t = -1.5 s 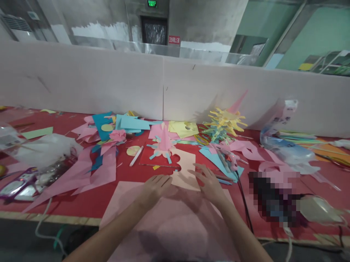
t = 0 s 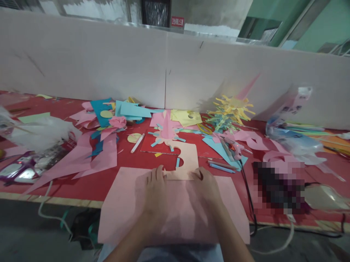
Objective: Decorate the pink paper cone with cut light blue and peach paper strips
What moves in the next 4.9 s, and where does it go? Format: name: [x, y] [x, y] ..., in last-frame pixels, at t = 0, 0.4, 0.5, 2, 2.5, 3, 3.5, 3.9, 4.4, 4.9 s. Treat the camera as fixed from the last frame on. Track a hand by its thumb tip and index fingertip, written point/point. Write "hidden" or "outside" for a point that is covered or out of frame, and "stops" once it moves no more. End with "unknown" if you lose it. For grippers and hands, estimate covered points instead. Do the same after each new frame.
left hand: [163, 178]/[163, 170] [185, 195]/[184, 176] [185, 195]/[184, 177] [183, 202]/[184, 179] [162, 173]/[161, 169] [164, 176]/[164, 177] [163, 176]/[164, 181] [165, 176]/[163, 180] [181, 197]/[178, 176] [182, 195]/[182, 178]
right hand: [194, 173]/[197, 179] [194, 174]/[198, 180] [194, 173]/[198, 180] [196, 175]/[193, 172] [195, 174]/[193, 172] [195, 177]/[193, 171] [195, 174]/[193, 171] [196, 173]/[193, 171] [195, 173]/[193, 168] [189, 175]/[194, 161]

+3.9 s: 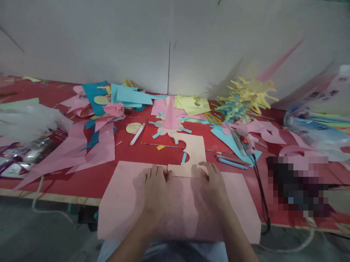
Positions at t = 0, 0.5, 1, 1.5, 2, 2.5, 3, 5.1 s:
peach paper sheet with cut-outs: [193, 155] [194, 154] [194, 153] [195, 156] [194, 156] [191, 152] [192, 156] [193, 131]
yellow-handled scissors: [213, 118] [213, 118] [213, 118] [213, 118] [213, 118] [213, 118] [213, 118] [225, 106]
left hand: [168, 172]/[167, 176] [187, 195]/[184, 172] [188, 194]/[188, 175] [187, 194]/[188, 175] [180, 189]/[178, 168] [170, 172]/[171, 165] [168, 159]/[177, 160] [176, 135]/[176, 137]
right hand: [204, 170]/[200, 167] [203, 170]/[200, 164] [197, 172]/[202, 157] [210, 176]/[209, 162] [212, 177]/[209, 163] [210, 168]/[211, 160] [209, 150]/[201, 152] [220, 103]/[220, 112]

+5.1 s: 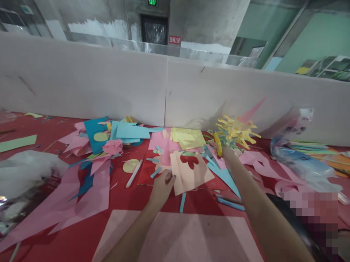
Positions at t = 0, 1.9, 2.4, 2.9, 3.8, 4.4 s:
peach paper sheet with cut-outs: [190, 172] [178, 132] [177, 136] [183, 138] stops
yellow-handled scissors: [218, 143] hidden [194, 186] [195, 185] [196, 182] [195, 182]
left hand: [174, 177]/[174, 178] [170, 139]/[171, 137] [172, 141]/[174, 137] [176, 143]/[178, 139] stops

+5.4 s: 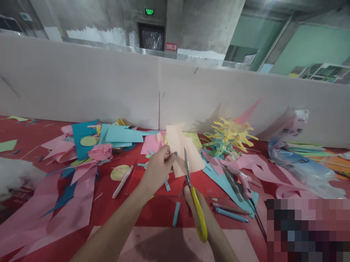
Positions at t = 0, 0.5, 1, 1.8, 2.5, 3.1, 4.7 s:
peach paper sheet with cut-outs: [183, 151] [184, 151] [183, 150] [182, 150] [187, 157] [186, 156] [192, 168]
left hand: [177, 154]/[173, 160] [178, 154]/[175, 160] [178, 154]/[175, 159] [174, 150]/[171, 155] [178, 154]/[176, 160] [178, 154]/[176, 161] [182, 158]/[178, 167]
right hand: [183, 185]/[186, 201] [182, 185]/[185, 200] [183, 185]/[189, 201] [183, 187]/[193, 201] [187, 187]/[187, 199] [185, 186]/[189, 201] [185, 182]/[184, 177]

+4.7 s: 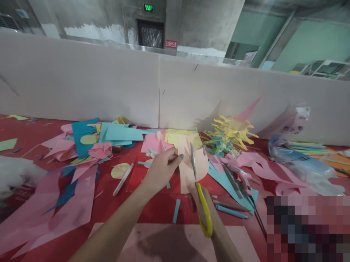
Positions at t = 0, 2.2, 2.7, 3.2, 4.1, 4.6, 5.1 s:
yellow-handled scissors: [198, 186] hidden [203, 177] [206, 173] [210, 167] stops
peach paper strip: hidden hidden [180, 170] [178, 198] [180, 194] [185, 187] [178, 211]
left hand: [182, 156]/[178, 164] [181, 158]/[173, 164] [175, 157]/[170, 164] [171, 194]/[169, 194] [161, 194]/[161, 191] [183, 214]/[188, 199] [162, 200]/[162, 200]

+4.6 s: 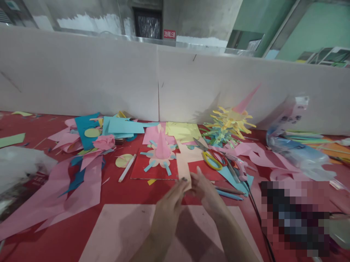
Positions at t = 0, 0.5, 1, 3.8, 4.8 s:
peach paper strip: [184, 172] [178, 193] [171, 186] [183, 189] [176, 186]
second peach paper strip: hidden hidden [179, 203] hidden [210, 183]
clear-barrelled pen: hidden hidden hidden [208, 169] [191, 189]
left hand: [182, 194]/[187, 181] [163, 184]/[163, 184] [151, 180]/[150, 184] [174, 225]/[169, 199] [169, 225]/[166, 199]
right hand: [196, 170]/[184, 175] [183, 189]/[185, 198] [182, 183]/[184, 187] [199, 168]/[199, 159] [176, 174]/[179, 180]

